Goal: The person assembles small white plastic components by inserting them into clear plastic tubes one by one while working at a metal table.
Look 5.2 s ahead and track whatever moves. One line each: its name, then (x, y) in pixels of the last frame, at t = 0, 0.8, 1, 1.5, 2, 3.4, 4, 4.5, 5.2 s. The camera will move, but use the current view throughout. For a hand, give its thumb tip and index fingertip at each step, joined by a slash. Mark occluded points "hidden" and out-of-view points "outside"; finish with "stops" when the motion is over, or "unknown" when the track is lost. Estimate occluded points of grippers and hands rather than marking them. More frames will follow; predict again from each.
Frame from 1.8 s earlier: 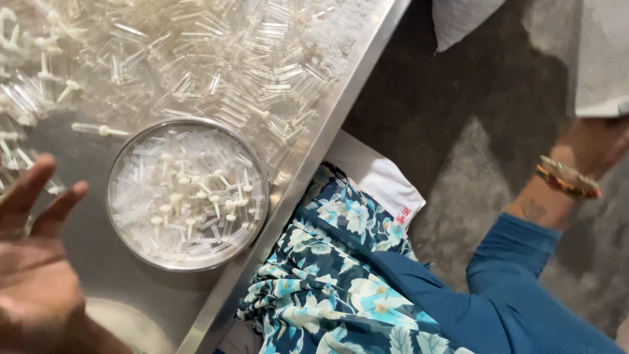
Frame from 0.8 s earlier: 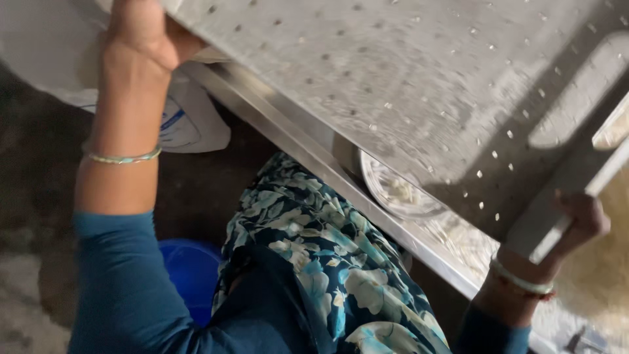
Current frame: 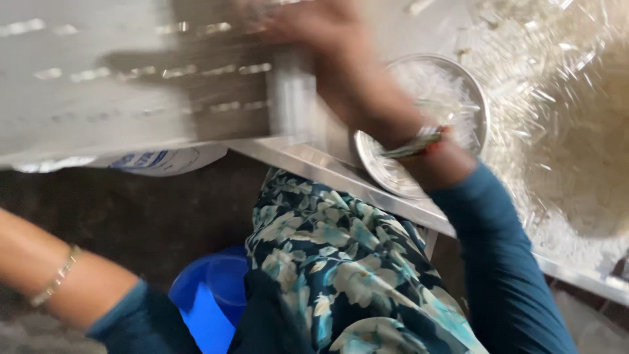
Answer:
bunch of white plastic applicators: hidden hidden hidden hidden (410, 89) (394, 116) (396, 104) (358, 112) (365, 146)
left hand: (28, 65)/(66, 54) (365, 54)/(379, 47) (373, 50)/(384, 60) (376, 41)/(404, 33) (401, 88)/(403, 74) (379, 103)/(391, 95) (413, 128)/(412, 111) (378, 133)/(379, 108) (379, 169)/(384, 146)
right hand: (283, 23)/(268, 15) (455, 101)/(455, 89) (450, 96)/(447, 80) (463, 91)/(466, 71) (444, 93)/(437, 84) (412, 120)/(414, 117) (403, 138)/(423, 111) (459, 89)/(472, 78) (419, 149)/(427, 139)

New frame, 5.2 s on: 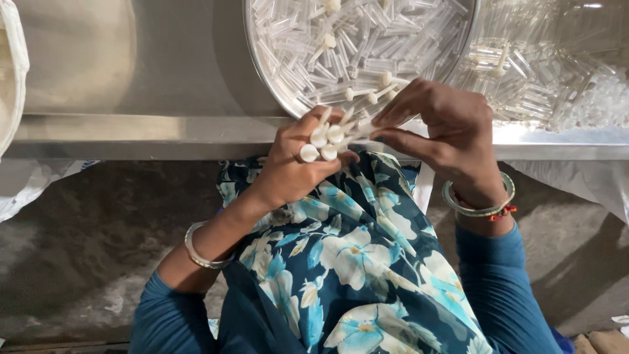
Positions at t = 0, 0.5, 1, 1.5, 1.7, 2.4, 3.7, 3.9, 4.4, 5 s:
bunch of white plastic applicators: (326, 138) (326, 155) (325, 154) (334, 169) (328, 160) (330, 162) (327, 154) (332, 156) (330, 157) (345, 169)
clear plastic tube: hidden hidden hidden hidden (371, 59) (354, 141) (344, 135) (353, 141) (349, 140) hidden
left hand: (352, 161)/(350, 132) (351, 182)/(349, 149) (343, 186)/(344, 147) (348, 197)/(355, 144) (347, 189)/(351, 138) (350, 193)/(356, 142) (349, 181)/(346, 132) (354, 184)/(344, 122) (348, 180)/(337, 118) (342, 184)/(336, 116)
right hand: (392, 136)/(399, 120) (382, 103)/(379, 104) (378, 111)/(371, 99) (366, 152)/(375, 136) (373, 76)/(377, 70) (379, 140)/(380, 130) (376, 139)/(374, 131) (360, 164)/(367, 155) (416, 58)/(414, 49) (367, 146)/(366, 133)

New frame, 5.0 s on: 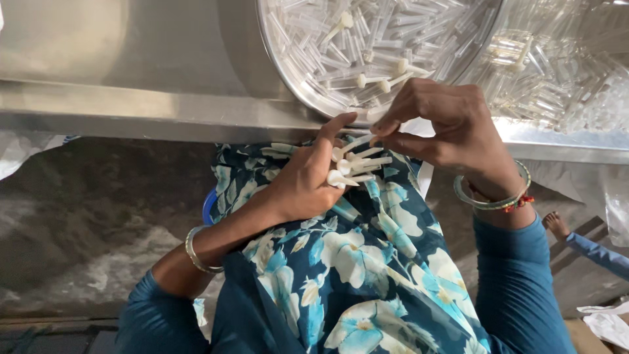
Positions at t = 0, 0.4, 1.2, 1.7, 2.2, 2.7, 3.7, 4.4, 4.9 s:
left hand: (345, 179)/(347, 109) (347, 184)/(350, 116) (357, 186)/(350, 115) (353, 187)/(343, 125) (354, 189)/(345, 124) (345, 182)/(342, 132) unknown
right hand: (380, 143)/(381, 129) (375, 139)/(375, 132) (384, 147)/(392, 132) (404, 57)/(409, 52) (385, 149)/(378, 138) (364, 170)/(376, 158) (441, 55)/(463, 44) (458, 11)/outside outside

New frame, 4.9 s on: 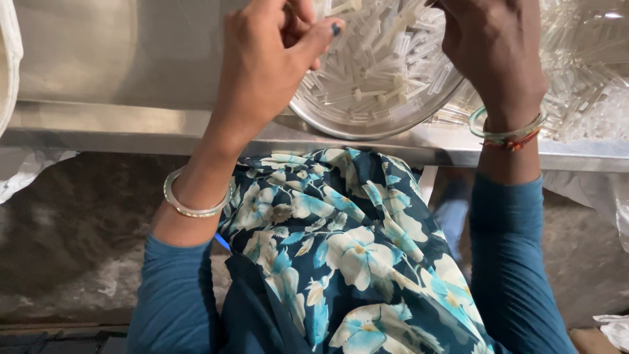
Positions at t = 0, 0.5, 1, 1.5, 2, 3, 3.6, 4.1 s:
bunch of white plastic applicators: hidden (299, 30) (362, 67) (385, 58) (368, 99) (320, 65) (327, 62) (304, 135)
left hand: (342, 23)/(318, 28) (334, 40)/(318, 22) (380, 59)/(373, 43) (378, 52)/(384, 26) (342, 99)/(348, 86) (346, 93)/(334, 57) (359, 82)/(350, 48) (328, 152)/(317, 117)
right hand: (463, 2)/(457, 1) (400, 27)/(388, 6) (424, 90)/(431, 82) (388, 104)/(409, 87) (364, 115)/(400, 67) (382, 47)/(406, 4) (364, 93)/(375, 83) (395, 79)/(393, 73)

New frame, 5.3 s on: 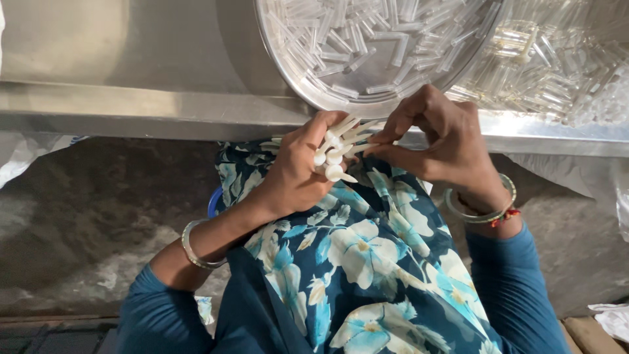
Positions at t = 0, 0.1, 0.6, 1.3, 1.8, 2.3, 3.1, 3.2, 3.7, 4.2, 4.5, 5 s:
bunch of white plastic applicators: (339, 150) (338, 151) (325, 145) (333, 154) (333, 152) (330, 152) (338, 166) (336, 168) (327, 152) (336, 168) (336, 175) (328, 159)
left hand: (345, 162)/(351, 119) (345, 160)/(349, 119) (340, 160)/(336, 123) (335, 165)/(339, 123) (335, 165)/(340, 126) (342, 162)/(341, 127) (339, 179)/(350, 135) (337, 181)/(350, 135) (342, 170)/(348, 129) (344, 176)/(347, 134) (343, 184)/(342, 117) (337, 175)/(327, 101)
right hand: (377, 149)/(398, 126) (375, 148)/(396, 130) (383, 65)/(386, 64) (379, 143)/(395, 122) (371, 129)/(391, 117) (406, 49)/(403, 43) (373, 155)/(385, 143) (372, 158)/(382, 147) (392, 39)/(401, 35) (366, 141)/(366, 131) (357, 153)/(353, 142) (374, 74)/(371, 52)

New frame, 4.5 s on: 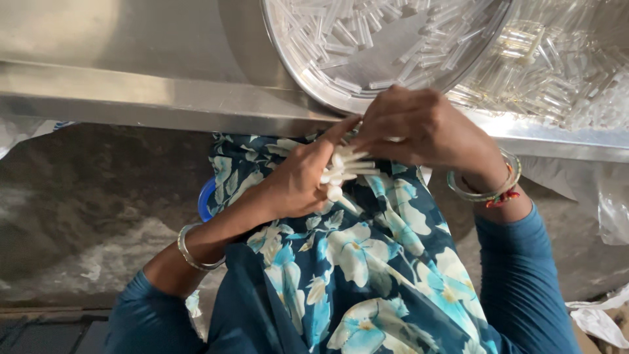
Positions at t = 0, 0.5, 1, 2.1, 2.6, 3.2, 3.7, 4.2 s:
bunch of white plastic applicators: (342, 170) (335, 153) (344, 164) (343, 154) (342, 150) (342, 151) (343, 166) (332, 147)
left hand: (348, 180)/(353, 111) (343, 171)/(339, 93) (342, 175)/(347, 101) (340, 166)/(341, 88) (340, 170)/(335, 89) (342, 168)/(336, 86) (337, 176)/(342, 96) (341, 172)/(335, 96)
right hand: (366, 150)/(364, 137) (392, 69)/(392, 44) (372, 166)/(370, 148) (368, 168)/(370, 148) (357, 73)/(363, 67) (378, 144)/(379, 131) (358, 171)/(352, 152) (373, 82)/(365, 60)

